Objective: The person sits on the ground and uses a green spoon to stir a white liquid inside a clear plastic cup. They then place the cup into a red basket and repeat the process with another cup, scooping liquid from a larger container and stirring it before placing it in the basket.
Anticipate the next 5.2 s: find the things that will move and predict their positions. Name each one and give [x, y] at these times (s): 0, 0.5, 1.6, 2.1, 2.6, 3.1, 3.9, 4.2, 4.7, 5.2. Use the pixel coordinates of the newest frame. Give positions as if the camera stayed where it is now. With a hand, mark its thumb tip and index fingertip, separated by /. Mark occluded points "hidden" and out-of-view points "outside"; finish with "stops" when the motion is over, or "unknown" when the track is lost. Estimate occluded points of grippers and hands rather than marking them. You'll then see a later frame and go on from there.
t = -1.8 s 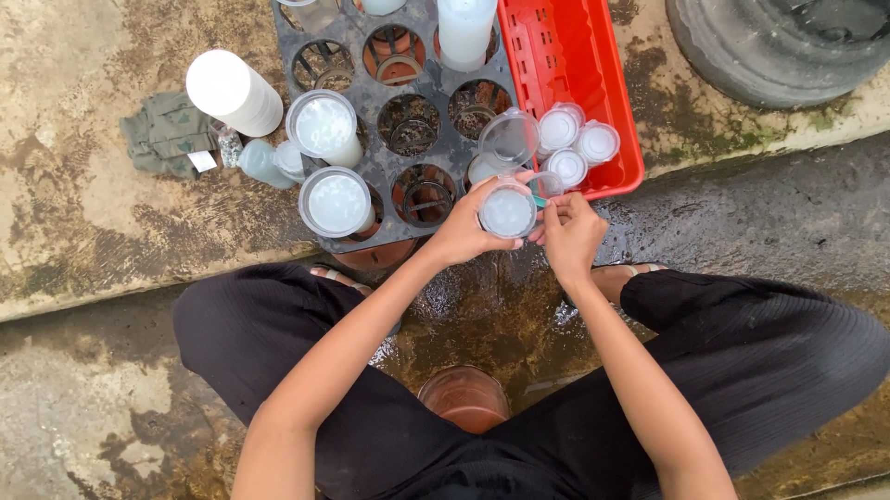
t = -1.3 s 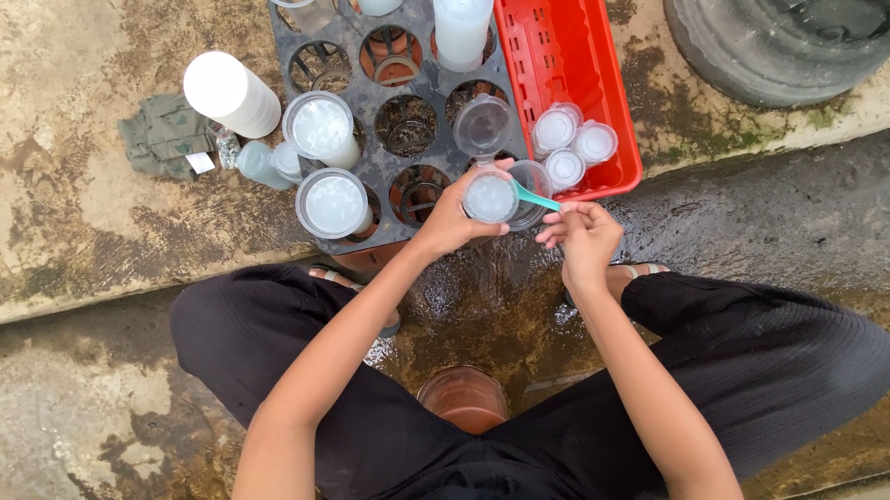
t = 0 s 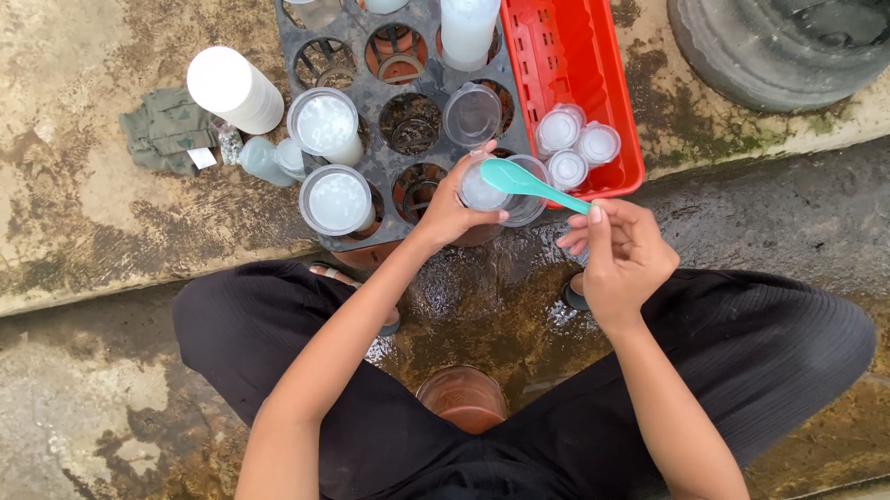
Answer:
small clear cup with hinged lid: [484, 186] [485, 186] [482, 178] [510, 207] [515, 213] stops
green plastic spoon: [531, 185] [519, 195] hidden [490, 174] stops
left hand: [511, 217]/[501, 161] [512, 219]/[504, 164] [509, 210]/[502, 155] [533, 245]/[533, 184] [532, 255]/[534, 191] [523, 214]/[530, 179] [516, 201]/[524, 179] stops
right hand: [597, 205]/[593, 204] [561, 236]/[562, 232] [550, 190]/[550, 178] [575, 171]/[562, 139] [559, 187]/[531, 210] [508, 212]/[527, 202] [516, 215]/[520, 174] [531, 195]/[520, 173] [529, 202]/[525, 176] [513, 224]/[516, 177]

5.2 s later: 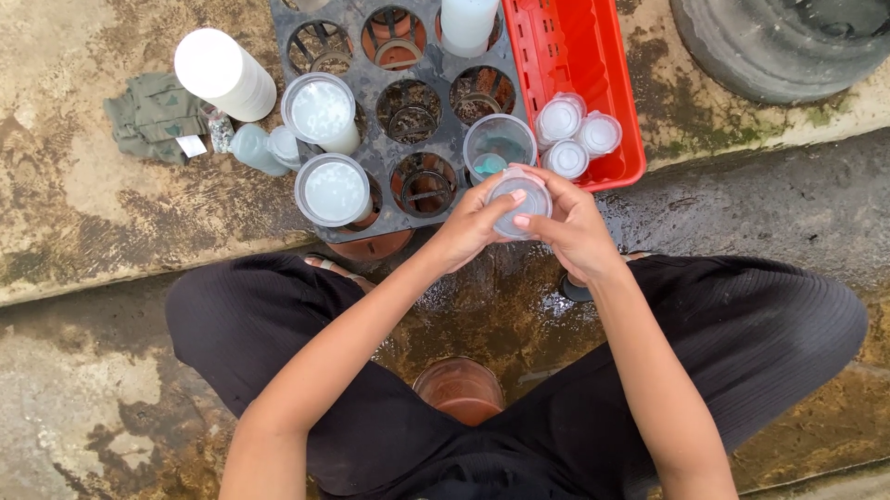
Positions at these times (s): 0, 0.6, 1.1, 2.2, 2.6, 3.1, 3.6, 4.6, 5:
small clear cup with hinged lid: [517, 204] [509, 202] [517, 189] [561, 105] [546, 124] [544, 129] [558, 120] [578, 101] [578, 101]
left hand: [522, 193]/[529, 169] [510, 190]/[516, 167] [520, 169]/[521, 162] [553, 89]/[543, 82] [535, 110]/[533, 109] [527, 121]/[528, 120] [546, 95]/[532, 100] [267, 109]/[262, 89] [256, 154]/[262, 151]
right hand: [516, 216]/[519, 167] [508, 214]/[508, 172] [529, 178]/[513, 165] [573, 85]/[563, 86] [553, 108]/[549, 111] [554, 123]/[552, 124] [554, 104]/[550, 100] [381, 147]/[349, 123] [289, 177]/[278, 166]

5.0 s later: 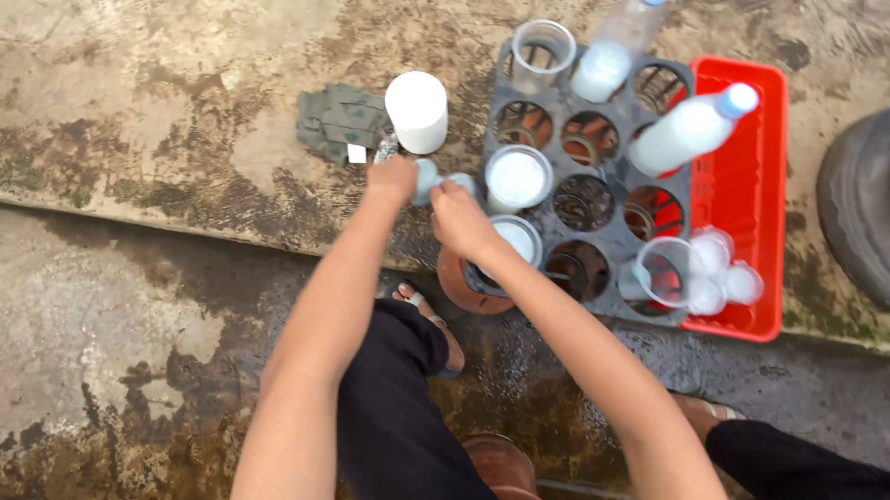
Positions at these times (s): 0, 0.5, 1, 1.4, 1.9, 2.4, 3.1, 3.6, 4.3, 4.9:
green plastic spoon: [642, 278] [642, 278] [642, 278] [642, 278] [642, 278] [642, 278] [642, 278] [647, 289] [654, 305] [649, 321]
small clear cup with hinged lid: [460, 186] [442, 197] [440, 196] [503, 164] [697, 288] [671, 261] [675, 273] [679, 277] [699, 295] [702, 305]
large clear plastic cup: [663, 272] [663, 272] [663, 272] [663, 272] [663, 272] [663, 272] [663, 272] [637, 302] [659, 316] [674, 312]
left hand: [405, 180]/[408, 179] [410, 222]/[403, 222] [436, 198]/[422, 200] [427, 224]/[421, 209] [674, 337]/[704, 247] [702, 297]/[676, 234] [688, 310]/[684, 265] [691, 313]/[686, 268] [708, 336]/[712, 288] [705, 340]/[707, 296]
right hand: [439, 213]/[433, 201] [451, 194]/[446, 179] [447, 192]/[443, 181] [503, 181]/[494, 152] [733, 283]/[696, 255] [696, 264]/[692, 266] [685, 305]/[685, 283] [620, 312]/[628, 305] [674, 331]/[672, 331] [672, 343]/[665, 337]

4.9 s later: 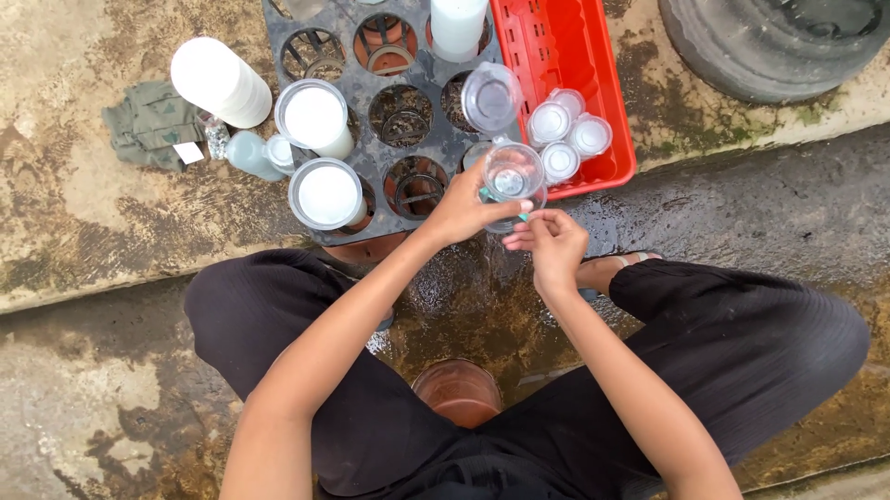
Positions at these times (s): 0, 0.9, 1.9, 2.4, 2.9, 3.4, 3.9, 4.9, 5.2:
green plastic spoon: [509, 206] [551, 196] [523, 176] [532, 195] [512, 205] [514, 208] [525, 189] [555, 166] [556, 165]
small clear cup with hinged lid: [510, 174] [474, 153] [484, 166] [490, 167] [508, 189] [512, 190] [476, 155] [483, 161] [486, 164]
left hand: [532, 206]/[526, 162] [489, 186]/[489, 136] [487, 199]/[503, 152] [495, 201]/[508, 152] [512, 223]/[527, 171] [510, 224]/[524, 168] [486, 188]/[494, 138] [484, 193]/[499, 143] [488, 195]/[502, 148]
right hand: [534, 219]/[528, 216] [613, 206]/[610, 198] [558, 207]/[555, 206] [583, 206]/[572, 198] [528, 200]/[534, 207] [539, 215]/[537, 215] [568, 217]/[568, 214] [613, 197]/[616, 197] [616, 197]/[617, 195]

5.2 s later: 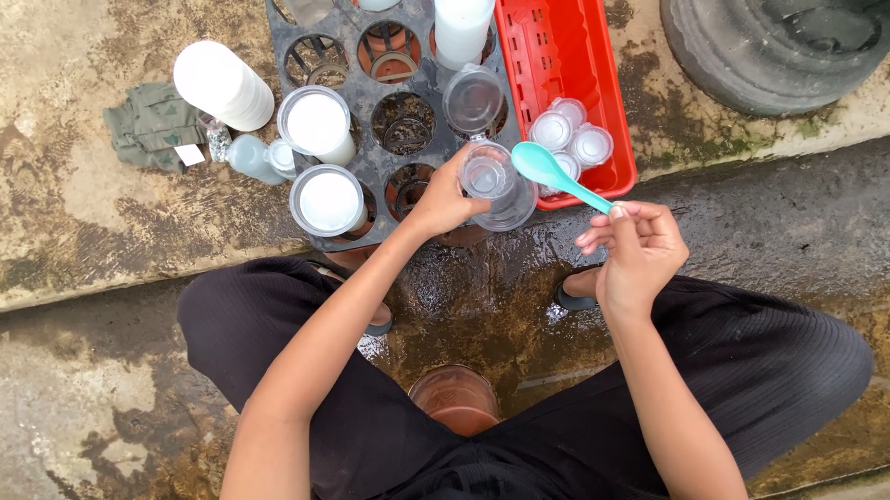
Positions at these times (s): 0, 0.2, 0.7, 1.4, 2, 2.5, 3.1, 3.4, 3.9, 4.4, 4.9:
green plastic spoon: [556, 175] [542, 186] [554, 187] [520, 211] [528, 218] [524, 206] [549, 182] [534, 184] [538, 189] [529, 206] [527, 208]
small clear cup with hinged lid: [487, 172] [490, 177] [490, 177] [512, 191] [517, 193] [478, 160] [487, 171] [487, 176] [486, 175] [500, 180] [517, 194]
left hand: [488, 203]/[503, 157] [491, 206]/[502, 160] [494, 206]/[504, 158] [504, 218]/[509, 162] [509, 221]/[512, 159] [488, 194]/[494, 144] [486, 204]/[505, 158] [487, 205]/[500, 158] [489, 205]/[503, 159] [499, 210]/[517, 158] [517, 224]/[529, 164]
right hand: [615, 208]/[617, 206] [595, 219]/[594, 219] [616, 223]/[609, 231] [544, 215]/[539, 217] [539, 223]/[537, 221] [569, 234]/[570, 229] [607, 214]/[608, 212] [589, 219]/[587, 216] [586, 224]/[588, 232] [559, 219]/[553, 218] [530, 213]/[530, 223]

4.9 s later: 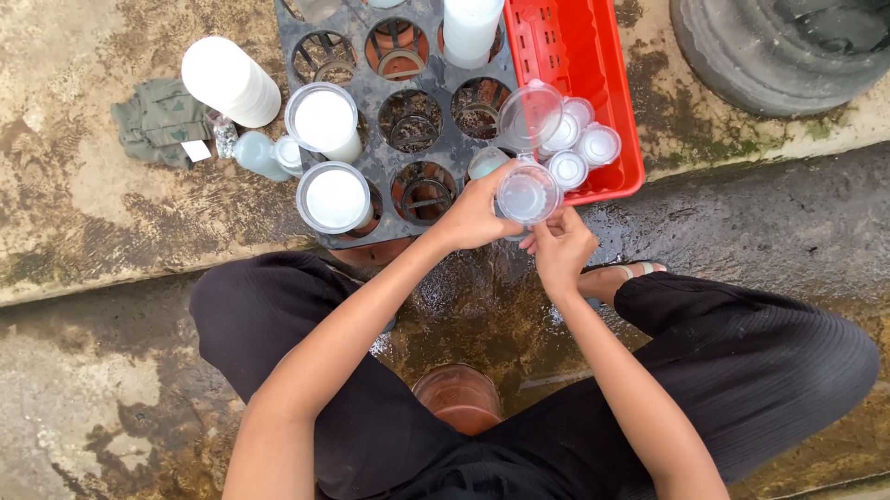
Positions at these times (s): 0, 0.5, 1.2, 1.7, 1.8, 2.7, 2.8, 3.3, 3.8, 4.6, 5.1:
green plastic spoon: [536, 207] [534, 210] [556, 186] [537, 186] [532, 190] [534, 207] [539, 206] [533, 215] [527, 224] [531, 199] [567, 171]
small clear cup with hinged lid: [527, 193] [509, 177] [484, 159] [497, 171] [497, 172] [503, 172] [510, 179] [525, 197] [524, 193] [483, 159] [489, 164]
left hand: [527, 223]/[539, 163] [509, 208]/[525, 150] [483, 192]/[500, 143] [497, 201]/[511, 154] [499, 203]/[509, 154] [509, 203]/[522, 153] [510, 209]/[527, 157] [523, 226]/[542, 169] [526, 224]/[540, 170] [485, 192]/[498, 142] [489, 195]/[506, 145]
right hand: [539, 212]/[538, 222] [556, 223]/[558, 220] [606, 223]/[609, 219] [577, 236]/[579, 247] [565, 244]/[555, 244] [574, 220]/[568, 220] [569, 218]/[564, 218] [549, 215]/[547, 222] [540, 226]/[538, 223] [581, 223]/[578, 218] [626, 202]/[624, 194]

